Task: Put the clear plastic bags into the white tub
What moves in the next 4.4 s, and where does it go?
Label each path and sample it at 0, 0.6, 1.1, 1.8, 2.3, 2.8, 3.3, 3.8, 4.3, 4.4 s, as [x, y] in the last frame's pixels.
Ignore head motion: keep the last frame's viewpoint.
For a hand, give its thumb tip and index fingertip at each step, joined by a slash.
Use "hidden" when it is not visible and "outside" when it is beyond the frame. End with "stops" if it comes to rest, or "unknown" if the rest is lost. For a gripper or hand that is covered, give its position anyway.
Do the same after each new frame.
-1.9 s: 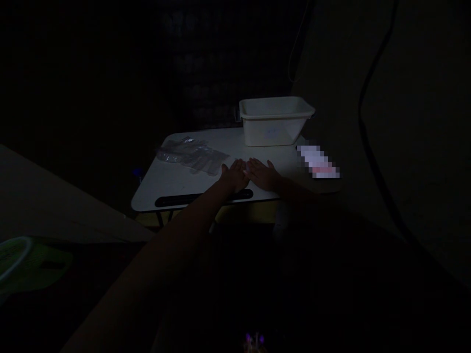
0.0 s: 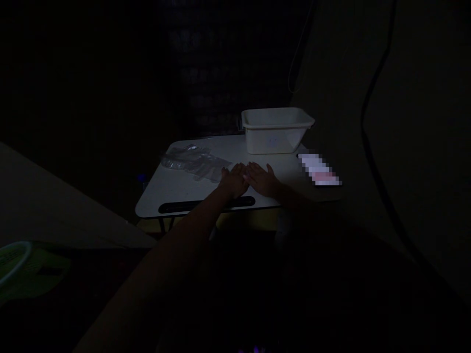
folded clear plastic bag: [246, 177] [248, 177] [246, 178] [247, 175] [253, 170] [258, 152] [271, 88] [289, 80] [283, 97] [282, 99]
left hand: [248, 179]/[246, 167] [250, 179]/[247, 168] [249, 181]/[247, 171] [244, 181]/[240, 183] [242, 171]/[244, 172] [240, 156]/[240, 155] [247, 107]/[247, 105] [259, 115]/[254, 109] [261, 120]/[265, 119] [262, 119]/[267, 118]
right hand: [245, 177]/[245, 169] [247, 176]/[247, 167] [245, 178]/[244, 171] [254, 181]/[252, 183] [254, 173]/[251, 163] [264, 153]/[264, 155] [277, 101]/[276, 106] [297, 95]/[294, 99] [288, 103]/[287, 101] [284, 108]/[283, 107]

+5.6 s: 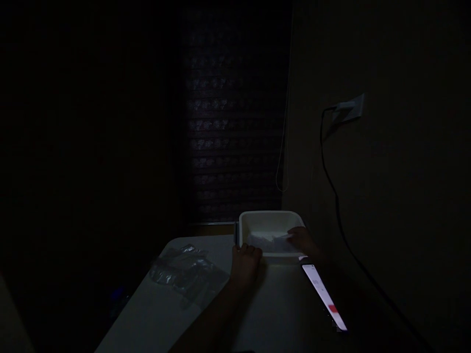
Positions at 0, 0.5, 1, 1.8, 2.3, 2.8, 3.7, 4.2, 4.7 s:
glove-shaped clear plastic bag: [204, 284] [204, 284] [204, 284] [202, 285] [210, 281] [237, 269] [260, 323] [254, 328] [259, 320]
left hand: [258, 259]/[260, 258] [259, 259]/[259, 258] [258, 259]/[260, 250] [196, 262]/[199, 255] [206, 264]/[210, 257] [245, 268]/[241, 242] [247, 273]/[250, 269] [244, 269]/[245, 257] [249, 282]/[252, 274]
right hand: [288, 238]/[286, 236] [290, 236]/[283, 235] [281, 242]/[280, 248] [240, 259]/[236, 260] [229, 268]/[228, 271] [250, 243]/[244, 243] [255, 279]/[251, 257] [263, 270]/[261, 273] [277, 274]/[275, 271]

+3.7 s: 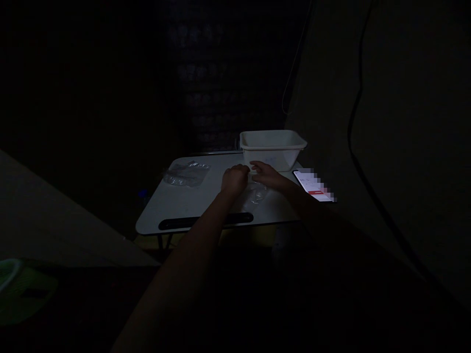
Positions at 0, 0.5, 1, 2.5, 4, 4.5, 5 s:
left hand: [245, 174]/[248, 172] [242, 170]/[244, 163] [247, 180]/[249, 176] [250, 196]/[246, 185] [255, 203]/[250, 190] [255, 203]/[250, 190] [250, 199]/[245, 188]
right hand: [251, 178]/[248, 165] [258, 172]/[256, 174] [270, 176]/[268, 174] [263, 186]/[258, 180] [260, 182]/[259, 181] [260, 181]/[260, 177] [256, 193]/[255, 184]

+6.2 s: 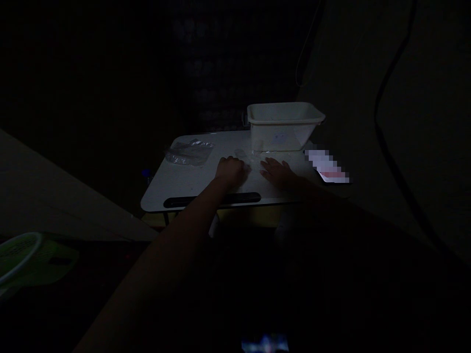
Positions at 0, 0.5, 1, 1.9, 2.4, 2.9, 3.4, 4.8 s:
left hand: [245, 170]/[239, 171] [225, 167]/[222, 167] [248, 172]/[246, 169] [253, 177]/[245, 166] [261, 183]/[253, 170] [262, 179]/[255, 168] unknown

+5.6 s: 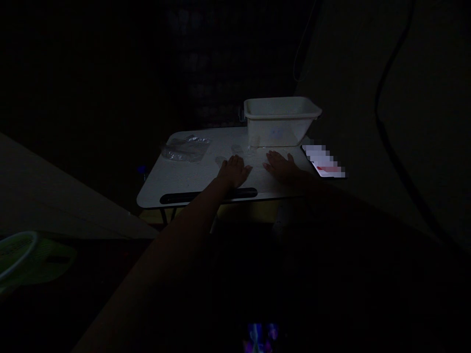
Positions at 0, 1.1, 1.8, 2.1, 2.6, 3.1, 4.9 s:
left hand: [250, 167]/[242, 161] [252, 170]/[248, 161] [258, 170]/[254, 161] [257, 170]/[251, 160] [256, 174]/[250, 163] [241, 163]/[240, 160] unknown
right hand: [265, 166]/[264, 156] [254, 170]/[254, 159] [259, 168]/[256, 160] [262, 166]/[263, 157] [258, 169]/[258, 159] [278, 157]/[278, 149] [241, 179]/[237, 170]

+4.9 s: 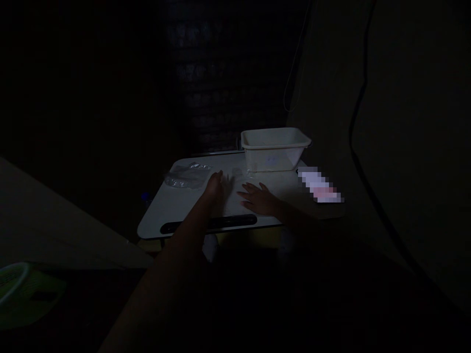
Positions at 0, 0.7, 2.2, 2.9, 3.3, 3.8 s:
right hand: [241, 204]/[237, 194] [251, 197]/[244, 193] [244, 194]/[244, 185] [248, 192]/[248, 182] [249, 191]/[249, 182] [258, 195]/[257, 185]

